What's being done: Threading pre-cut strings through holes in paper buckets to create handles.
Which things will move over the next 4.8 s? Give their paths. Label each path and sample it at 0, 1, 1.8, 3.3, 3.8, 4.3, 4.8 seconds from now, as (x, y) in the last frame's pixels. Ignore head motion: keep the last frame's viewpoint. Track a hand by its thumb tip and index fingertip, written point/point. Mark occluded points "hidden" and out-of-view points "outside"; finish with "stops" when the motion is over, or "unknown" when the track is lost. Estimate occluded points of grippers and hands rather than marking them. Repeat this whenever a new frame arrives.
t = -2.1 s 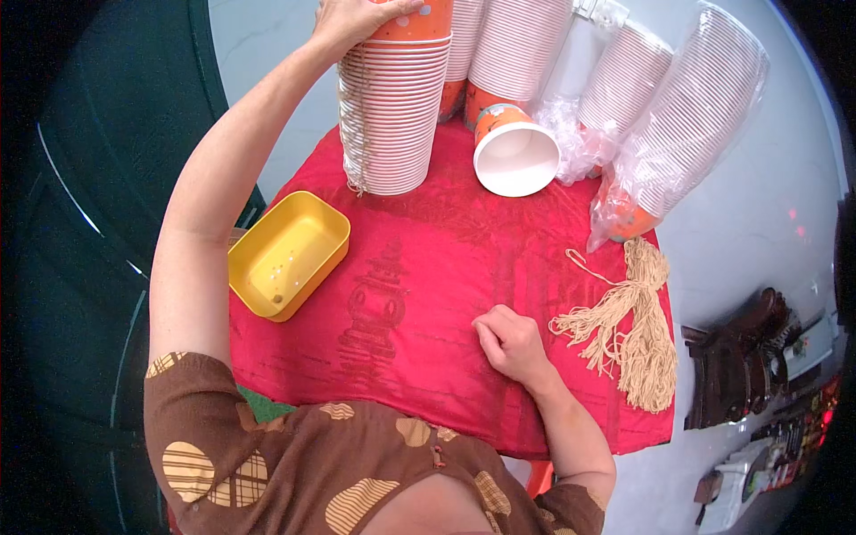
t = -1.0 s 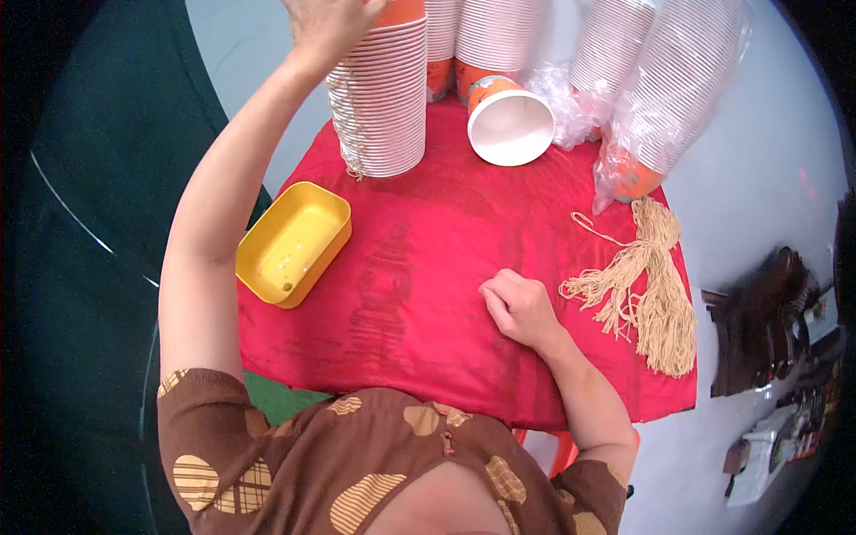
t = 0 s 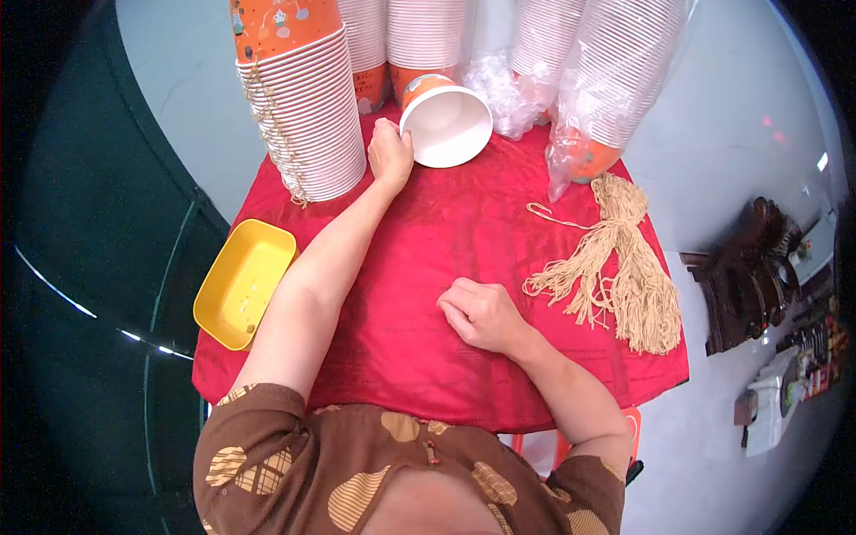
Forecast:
orange Halloween paper bucket: (445, 126) (442, 136) (464, 202) (405, 227) (408, 230) (403, 217) (396, 217)
left hand: (406, 131)/(393, 131) (400, 160)/(391, 122) (427, 250)/(412, 199) (402, 290)/(392, 219) (403, 296)/(401, 234) (388, 277)/(397, 225) (383, 274)/(392, 223)
right hand: (444, 307)/(447, 305) (444, 307)/(447, 304) (474, 273)/(474, 243) (532, 261)/(537, 257) (558, 257)/(563, 258) (554, 256)/(557, 256) (481, 284)/(487, 281)

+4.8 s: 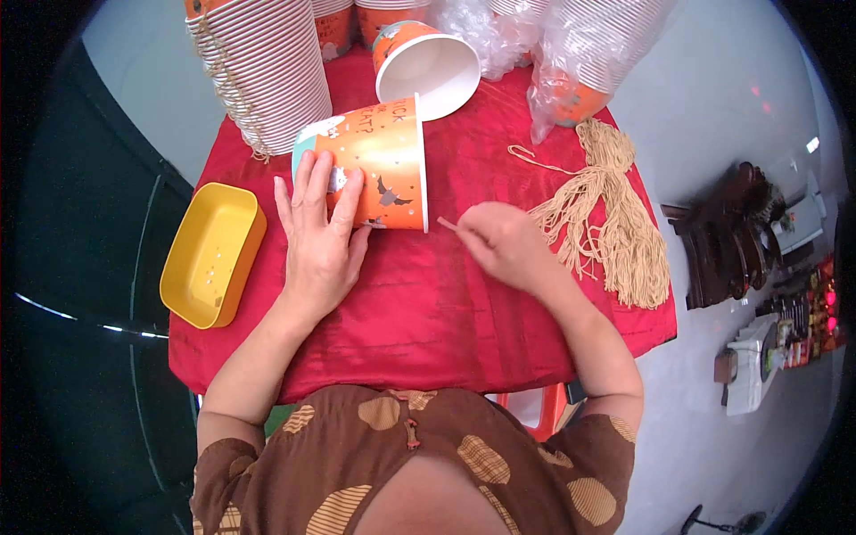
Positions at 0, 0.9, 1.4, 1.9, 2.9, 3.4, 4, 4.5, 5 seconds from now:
orange Halloween paper bucket: (366, 163) (364, 172) (364, 172) (364, 172) (364, 172) (364, 172) (378, 195) (383, 200) (373, 216)
single beige string: (452, 226) (411, 257) (412, 260) (414, 256) (414, 262) (425, 247) (447, 233) (468, 241) (442, 281)
left hand: (355, 227)/(361, 169) (402, 245)/(398, 281) (404, 249)/(399, 268) (403, 251)/(399, 260) (401, 258)/(398, 263) (397, 250)/(393, 263) (377, 176)/(409, 160) (376, 244)/(369, 231) (384, 237)/(388, 235)
right hand: (462, 233)/(469, 229) (416, 265)/(415, 262) (417, 265)/(424, 260) (421, 257)/(427, 256) (423, 264)/(425, 261) (433, 252)/(437, 253) (452, 241)/(455, 244) (474, 251)/(478, 257) (449, 292)/(460, 304)

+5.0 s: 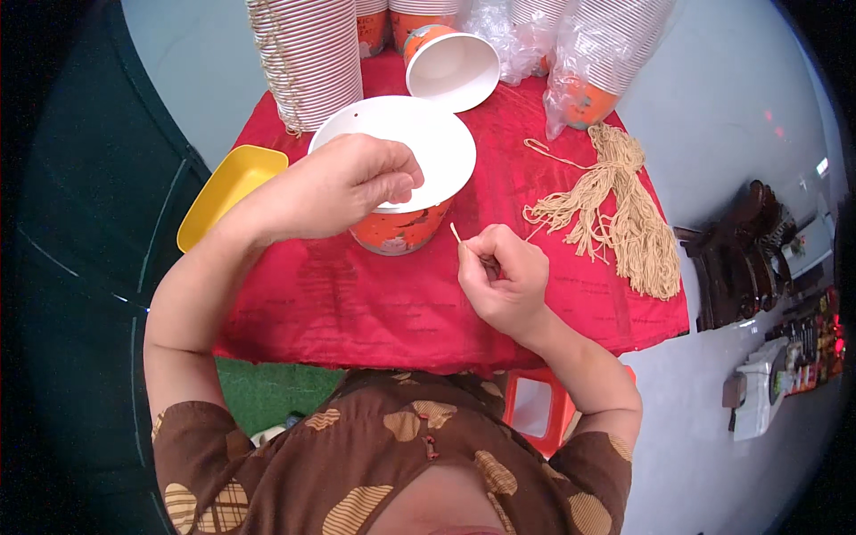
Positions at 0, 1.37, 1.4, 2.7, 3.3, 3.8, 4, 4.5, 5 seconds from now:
orange Halloween paper bucket: (397, 171) (396, 172) (396, 173) (448, 259) (459, 262) stops
single beige string: (457, 237) (443, 212) (444, 213) (559, 317) (559, 322) (560, 320) (560, 320) (559, 334) (559, 320)
left hand: (406, 184)/(410, 186) (424, 206)/(439, 204) (424, 208)/(436, 207) (471, 338)/(470, 329) (488, 350)/(481, 349) (489, 354)/(483, 355) (491, 343)/(489, 344) (493, 352)/(494, 343) (497, 340)/(494, 337)
right hand: (464, 250)/(474, 258) (449, 224)/(457, 226) (448, 224)/(457, 225) (506, 344)/(514, 356) (504, 343)/(515, 357) (506, 340)/(514, 356) (506, 346)/(513, 354) (506, 363)/(506, 357) (514, 364)/(517, 343)

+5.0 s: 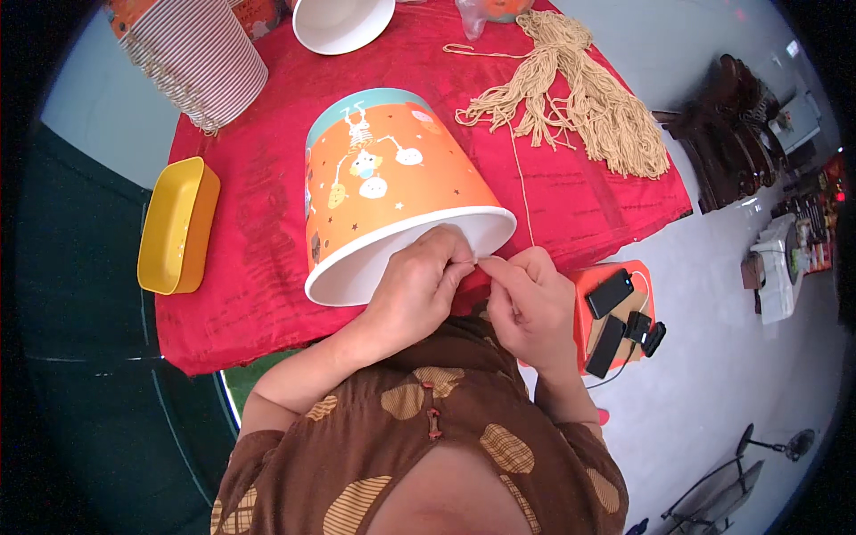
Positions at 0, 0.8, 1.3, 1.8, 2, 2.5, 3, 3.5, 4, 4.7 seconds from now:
single beige string: (528, 225) (484, 238) (481, 245) (454, 345) (455, 343) (452, 322) stops
right hand: (492, 288)/(484, 263) (478, 263)/(480, 255) (475, 276)/(481, 271) (464, 420)/(444, 397) (492, 402)/(486, 386) (478, 275)/(480, 257) (474, 272)/(480, 259) (478, 267)/(482, 257) (477, 266)/(484, 257) (485, 263)/(474, 236)

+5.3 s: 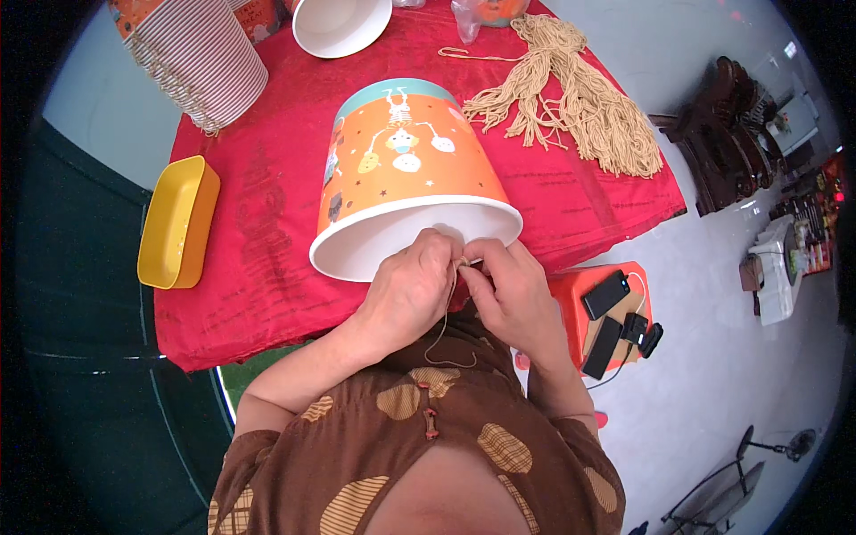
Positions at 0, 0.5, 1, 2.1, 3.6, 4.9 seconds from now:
orange Halloween paper bucket: (412, 178) (395, 180) (394, 179) (371, 184) (387, 185) (386, 185)
left hand: (449, 263)/(449, 251) (442, 262)/(440, 257) (439, 251)/(435, 250) (448, 275)/(437, 284) (446, 264)/(445, 252) (442, 262)/(440, 257)
right hand: (470, 267)/(471, 256) (469, 275)/(474, 268) (473, 280)/(476, 276) (466, 273)/(468, 259) stops

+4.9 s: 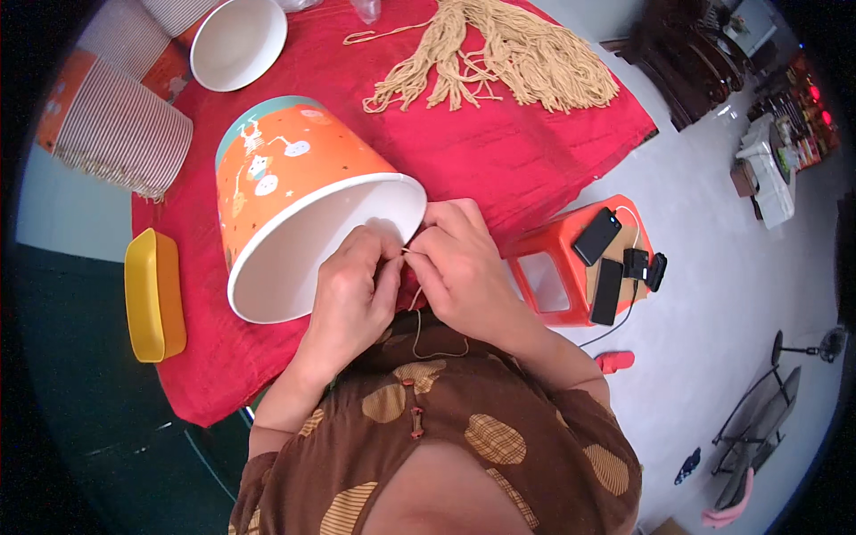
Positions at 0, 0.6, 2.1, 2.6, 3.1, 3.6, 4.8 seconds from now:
single beige string: (417, 316) (412, 318) (406, 322) stops
right hand: (413, 256)/(418, 250) (413, 267)/(419, 232) (409, 258)/(410, 253) (408, 254)/(407, 247) (407, 259)/(401, 250) (405, 258)/(403, 252) (409, 260)/(410, 255)

